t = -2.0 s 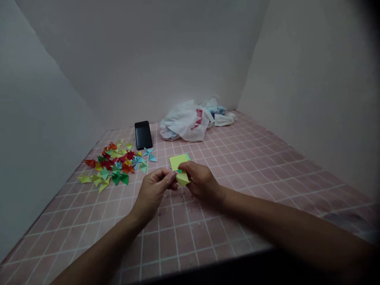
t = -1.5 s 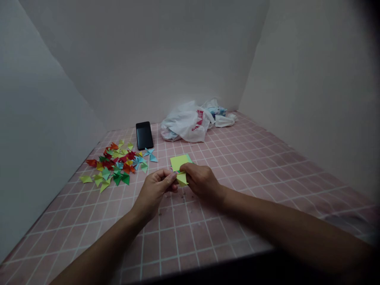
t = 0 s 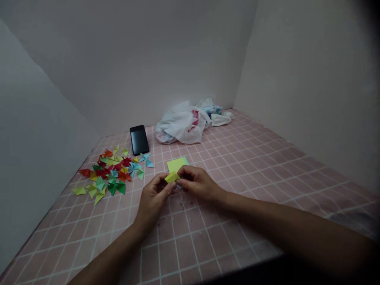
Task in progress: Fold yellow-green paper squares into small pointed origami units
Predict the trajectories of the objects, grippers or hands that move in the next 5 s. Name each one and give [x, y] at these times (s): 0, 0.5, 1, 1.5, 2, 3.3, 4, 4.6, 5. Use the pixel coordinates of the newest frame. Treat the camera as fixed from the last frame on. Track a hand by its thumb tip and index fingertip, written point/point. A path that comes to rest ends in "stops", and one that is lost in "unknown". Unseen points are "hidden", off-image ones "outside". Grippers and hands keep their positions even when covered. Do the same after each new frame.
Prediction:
left hand: [177, 182]/[175, 178] [174, 182]/[173, 180] [174, 183]/[175, 182] [174, 184]/[174, 182] [174, 184]/[175, 183] [174, 185]/[175, 187] [166, 177]/[167, 183] [171, 180]/[169, 186] [171, 181]/[173, 181]
right hand: [175, 182]/[179, 182] [178, 177]/[180, 176] [179, 177]/[180, 179] [179, 176]/[181, 179] [179, 177]/[180, 180] [177, 182]/[178, 184] [178, 174]/[183, 177] [178, 176]/[183, 179] [178, 181]/[180, 186]

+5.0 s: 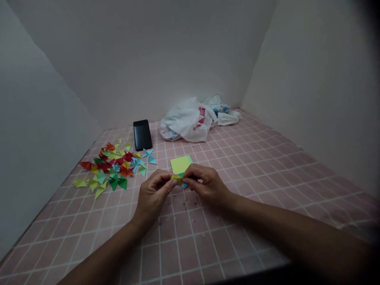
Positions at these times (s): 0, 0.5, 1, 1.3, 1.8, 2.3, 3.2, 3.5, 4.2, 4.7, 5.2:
folded yellow-green paper: [177, 178] [177, 181] [179, 183] [182, 174] [176, 175] [178, 180] [176, 179] [178, 179] [179, 180] [184, 183] [179, 180]
left hand: [176, 180]/[178, 180] [175, 180]/[177, 182] [176, 178]/[174, 176] [180, 186]/[178, 169] [176, 180]/[177, 182] [177, 180]/[177, 180] [173, 176]/[172, 182] [179, 179]/[177, 182] [185, 184]/[180, 192] [188, 188]/[180, 197] [185, 186]/[181, 193]
right hand: [183, 180]/[185, 185] [182, 182]/[184, 187] [182, 181]/[187, 184] [187, 173]/[193, 177] [180, 177]/[184, 178] [181, 183]/[186, 187] [180, 178]/[185, 183] [180, 181]/[188, 187] [180, 181]/[188, 185] [183, 173]/[190, 185] [181, 178]/[189, 187]

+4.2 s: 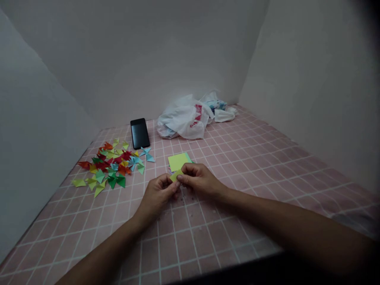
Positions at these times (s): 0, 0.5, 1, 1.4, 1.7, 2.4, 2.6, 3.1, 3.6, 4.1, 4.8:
folded yellow-green paper: [176, 177] [180, 179] [176, 177] [175, 175] [170, 170] stops
left hand: [181, 180]/[177, 189] [184, 184]/[177, 193] [182, 182]/[178, 189] [175, 177]/[174, 184] [170, 174]/[170, 175] [173, 176]/[170, 177] stops
right hand: [176, 177]/[184, 181] [179, 169]/[186, 181] [178, 174]/[185, 183] [178, 175]/[183, 181] [179, 172]/[183, 172] [179, 175]/[180, 172] [179, 175]/[180, 172] [178, 175]/[177, 172] [178, 176]/[177, 172] [179, 175]/[177, 172] [177, 176]/[180, 173]

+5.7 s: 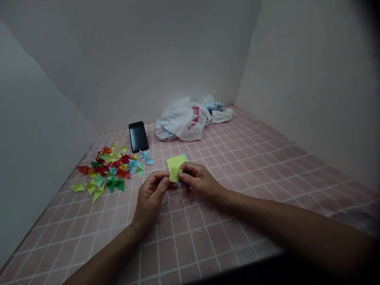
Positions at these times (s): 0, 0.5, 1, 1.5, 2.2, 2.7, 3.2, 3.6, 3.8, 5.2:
folded yellow-green paper: [175, 174] [175, 175] [174, 175] [174, 175] [175, 177] [175, 175] [175, 176] [176, 177] [175, 179] [169, 181]
left hand: [169, 178]/[171, 178] [174, 180]/[172, 176] [175, 182]/[172, 177] [174, 181]/[172, 178] [172, 180]/[173, 179] [170, 180]/[173, 179] [174, 180]/[170, 176] [173, 179]/[169, 179] [175, 181]/[172, 179] [175, 185]/[171, 176]
right hand: [177, 176]/[180, 179] [176, 176]/[179, 180] [176, 176]/[179, 181] [175, 177]/[178, 181] [175, 177]/[178, 181] [176, 177]/[178, 178] [175, 178]/[179, 181] [175, 177]/[179, 180] [176, 176]/[178, 176] [178, 185]/[179, 189]

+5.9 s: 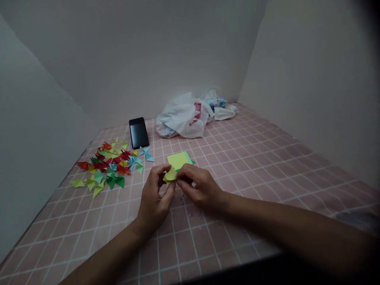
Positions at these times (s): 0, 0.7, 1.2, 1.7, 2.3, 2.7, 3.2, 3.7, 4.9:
left hand: [174, 184]/[171, 168] [175, 178]/[168, 166] [175, 179]/[173, 178] [175, 179]/[168, 170] [173, 180]/[167, 169] [173, 180]/[167, 169] [175, 179]/[172, 177] [175, 179]/[173, 179] [175, 178]/[173, 180]

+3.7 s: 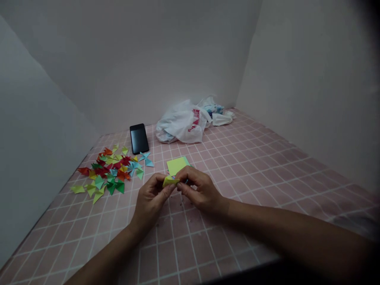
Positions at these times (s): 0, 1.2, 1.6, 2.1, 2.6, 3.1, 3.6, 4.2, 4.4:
folded yellow-green paper: [170, 181] [170, 182] [171, 182] [171, 179] [172, 180] [173, 185] [178, 182] stops
left hand: [175, 184]/[173, 184] [174, 183]/[173, 184] [175, 183]/[174, 185] [174, 183]/[171, 181] [174, 183]/[172, 183] [180, 188]/[177, 194] [177, 184]/[173, 193] [179, 184]/[171, 197] [178, 184]/[174, 195]
right hand: [178, 184]/[178, 187] [175, 184]/[177, 184] [175, 184]/[179, 186] [175, 183]/[179, 184] [174, 185]/[178, 186] [174, 183]/[179, 185] [178, 176]/[185, 182] stops

